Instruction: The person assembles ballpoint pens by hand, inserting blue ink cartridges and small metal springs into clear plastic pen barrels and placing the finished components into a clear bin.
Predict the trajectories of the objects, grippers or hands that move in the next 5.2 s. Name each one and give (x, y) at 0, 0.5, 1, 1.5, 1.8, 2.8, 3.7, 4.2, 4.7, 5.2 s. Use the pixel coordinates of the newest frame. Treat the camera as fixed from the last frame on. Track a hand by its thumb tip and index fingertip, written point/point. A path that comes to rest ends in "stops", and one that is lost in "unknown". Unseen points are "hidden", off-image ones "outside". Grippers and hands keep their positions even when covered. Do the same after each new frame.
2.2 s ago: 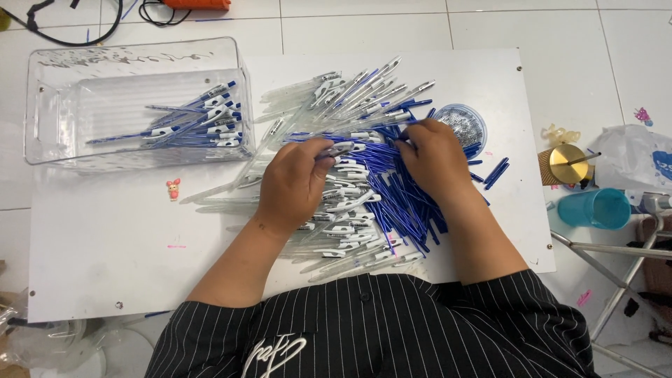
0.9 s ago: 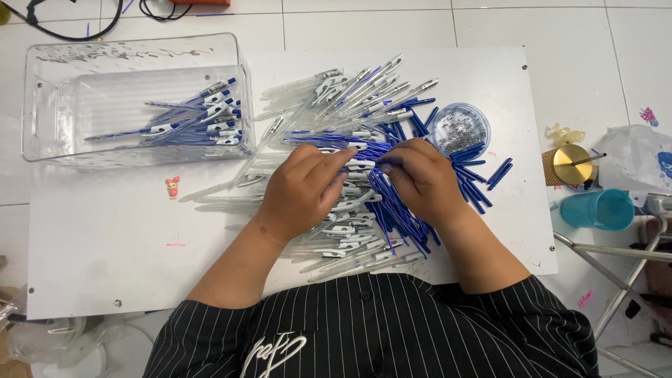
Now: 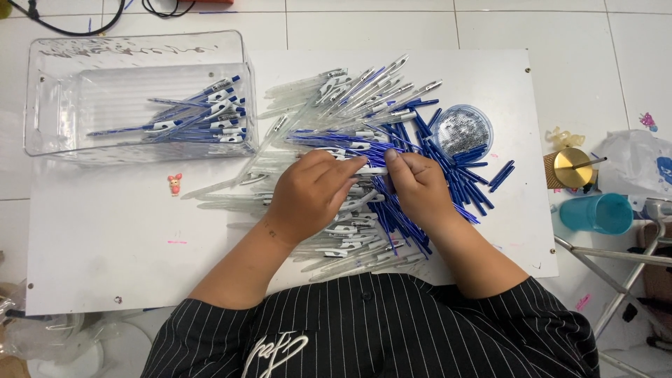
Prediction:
clear pen barrel with white clip: (353, 171) (193, 110) hidden hidden hidden hidden hidden hidden hidden hidden
clear pen barrel with white clip: hidden hidden hidden (326, 151) (327, 152) (341, 159) (337, 144) (337, 145) (338, 142) (341, 155)
thin blue ink cartridge: hidden hidden hidden hidden hidden hidden hidden (406, 141) (418, 149) (431, 143)
left hand: (351, 178)/(363, 159) (195, 124)/(203, 101) (319, 160)/(323, 155) (320, 160)/(326, 157) (322, 162)/(328, 157) (342, 160)/(347, 152) (337, 153)/(343, 139) (334, 153)/(340, 137) (332, 149)/(339, 134) (343, 159)/(351, 144)
right hand: (389, 153)/(384, 187) (446, 115)/(438, 131) (468, 109)/(476, 106) (458, 129)/(461, 117) (459, 125)/(461, 116) (386, 161)/(380, 154) (383, 155)/(386, 124) (400, 145)/(401, 136) (420, 147)/(409, 132) (424, 144)/(407, 141)

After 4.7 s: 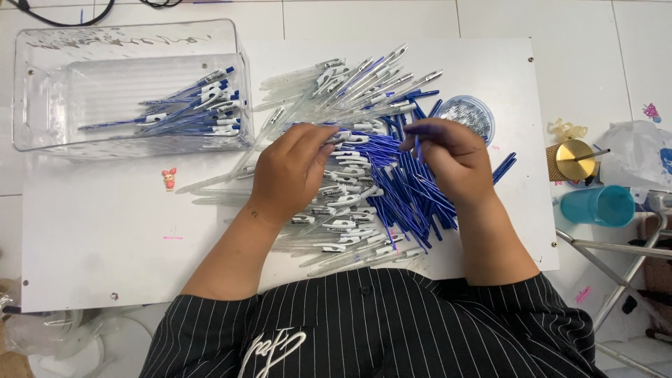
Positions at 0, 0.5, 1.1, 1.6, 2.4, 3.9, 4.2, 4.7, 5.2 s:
clear pen barrel with white clip: (334, 139) (338, 152) (336, 142) (337, 144) (340, 149) (346, 162) (346, 165) (350, 171) (285, 119)
blue plastic pen plunger: hidden hidden hidden (417, 132) (382, 149) (378, 161) (378, 164) (380, 169) hidden
thin blue ink cartridge: (417, 145) (430, 138) hidden hidden hidden hidden hidden hidden hidden
left hand: (329, 146)/(335, 130) (339, 156)/(348, 140) (335, 150)/(339, 135) (336, 150)/(339, 136) (341, 156)/(348, 141) (351, 171)/(361, 145) (352, 172)/(363, 149) (357, 177)/(363, 162) (291, 118)/(306, 111)
right hand: (419, 143)/(408, 128) (423, 140)/(405, 136) (415, 147)/(418, 133) (414, 141)/(418, 130) (390, 151)/(383, 143) (382, 157)/(380, 153) (382, 157)/(378, 160) (381, 158)/(379, 176) (416, 125)/(398, 120)

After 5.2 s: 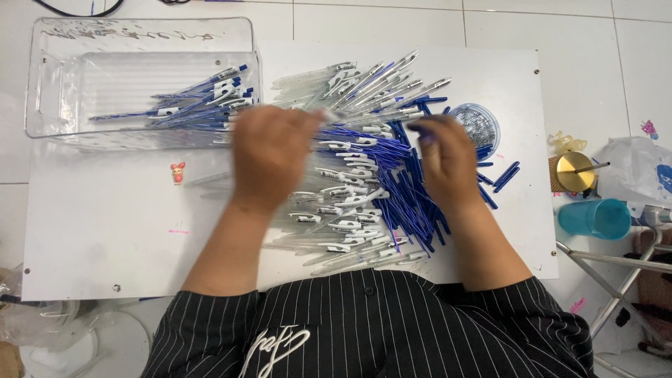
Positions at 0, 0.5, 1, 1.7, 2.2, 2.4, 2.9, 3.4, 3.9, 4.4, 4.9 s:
clear pen barrel with white clip: hidden hidden (370, 97) (371, 106) (378, 115) (380, 117) (380, 117) (378, 131) (379, 117) (379, 118) (378, 128)
thin blue ink cartridge: hidden hidden hidden hidden hidden hidden hidden hidden (409, 141) (433, 129) (461, 119)
left hand: (304, 118)/(320, 111) (235, 95)/(247, 86) (323, 130)/(330, 120) (305, 120)/(316, 110) (322, 126)/(328, 124) (329, 126)/(326, 130) (332, 127)/(328, 126) (343, 139)/(339, 133) (330, 125)/(327, 126) (333, 130)/(329, 126) (338, 133)/(337, 130)
right hand: (426, 130)/(409, 124) (469, 104)/(460, 111) (461, 115)/(468, 111) (460, 135)/(468, 118) (464, 120)/(467, 110) (466, 117)/(470, 112) (464, 110)/(462, 102) (429, 129)/(427, 122) (408, 143)/(412, 121) (450, 118)/(447, 116) (526, 99)/(504, 107)

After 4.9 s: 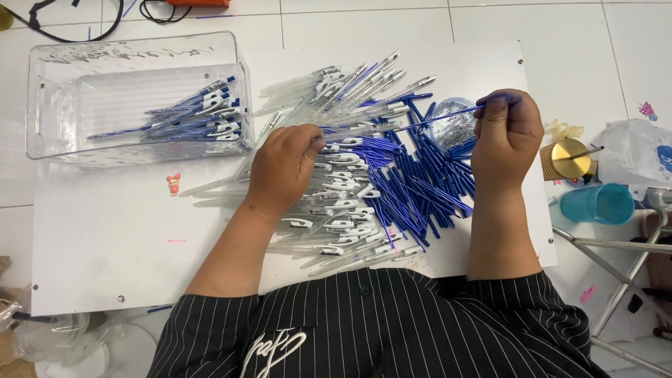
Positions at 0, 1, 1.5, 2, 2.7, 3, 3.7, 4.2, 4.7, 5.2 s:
clear pen barrel with white clip: (359, 132) (359, 124) (359, 123) (359, 134) (367, 144) (359, 140) (366, 141) (168, 93) (153, 83) (153, 83)
blue plastic pen plunger: hidden (417, 147) (427, 115) (422, 131) (420, 129) (421, 128) (412, 132) (203, 74) (193, 74) (193, 74)
thin blue ink cartridge: (441, 118) (354, 125) (353, 124) (354, 134) (360, 145) (353, 141) (359, 142) (158, 97) (142, 85) (142, 85)
left hand: (320, 140)/(320, 137) (318, 140)/(312, 135) (314, 137)/(311, 131) (322, 144)/(318, 137) (328, 152)/(329, 145) (323, 149)/(322, 141) (327, 154)/(327, 154) (133, 127)/(139, 106) (290, 143)/(286, 125) (268, 158)/(266, 144)
right hand: (501, 94)/(482, 103) (417, 162)/(417, 148) (422, 132)/(422, 124) (427, 128)/(421, 121) (414, 134)/(406, 127) (433, 122)/(421, 120) (417, 131)/(408, 128) (475, 100)/(461, 86) (465, 101)/(469, 95) (442, 127)/(444, 117)

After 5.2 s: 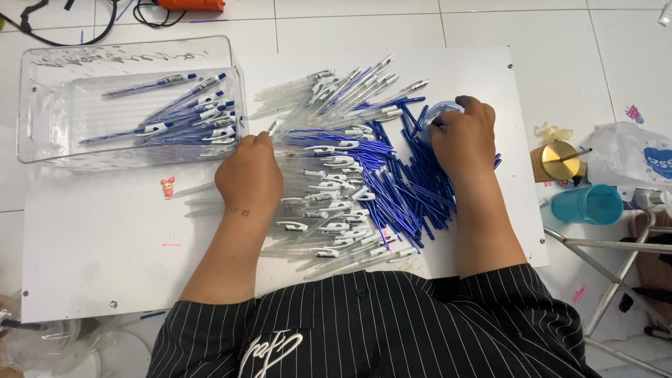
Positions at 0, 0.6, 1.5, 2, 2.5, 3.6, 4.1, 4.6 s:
clear pen barrel with white clip: (260, 146) (314, 140) (342, 160) (329, 139) (329, 139) (333, 146) stops
blue plastic pen plunger: hidden hidden hidden hidden hidden hidden (405, 125) (386, 141)
left hand: (265, 161)/(263, 147) (305, 146)/(319, 135) (334, 168)/(347, 157) (315, 152)/(327, 136) (316, 150)/(327, 135) (324, 157)/(335, 141) stops
right hand: (436, 130)/(438, 121) (427, 119)/(429, 112) (384, 161)/(374, 141) (394, 152)/(390, 143) (397, 143)/(394, 135) (399, 142)/(396, 130) (410, 139)/(414, 128) (405, 140)/(400, 133)

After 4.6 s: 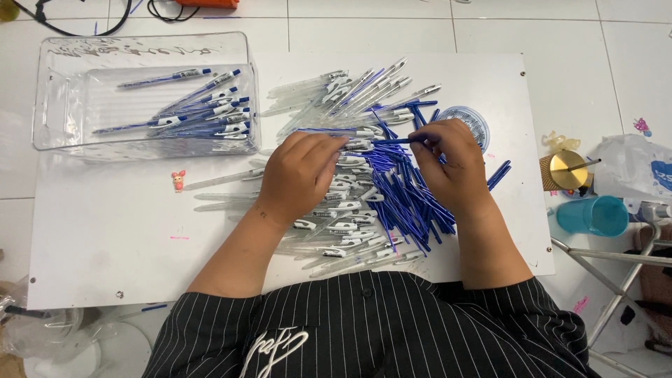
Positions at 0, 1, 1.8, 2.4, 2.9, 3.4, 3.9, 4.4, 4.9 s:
clear pen barrel with white clip: (342, 145) (345, 153) (342, 157) (340, 156) (206, 109) hidden hidden hidden hidden
clear pen barrel with white clip: hidden hidden hidden hidden (309, 151) (321, 151) (321, 152) (331, 147) (332, 145)
blue plastic pen plunger: (397, 142) (392, 149) (385, 154) (382, 155) hidden hidden hidden hidden hidden
left hand: (335, 153)/(344, 139) (339, 161)/(352, 141) (344, 165)/(349, 137) (341, 165)/(347, 140) (213, 118)/(221, 105) (317, 164)/(319, 158) (316, 161)/(321, 156) (317, 154)/(324, 146) (318, 148)/(324, 141)
right hand: (416, 141)/(411, 134) (401, 148)/(396, 144) (388, 158)/(388, 149) (384, 154)/(382, 151) (443, 112)/(442, 110) (451, 133)/(457, 123) (454, 129)/(454, 121) (452, 127)/(449, 119) (458, 113)/(456, 107)

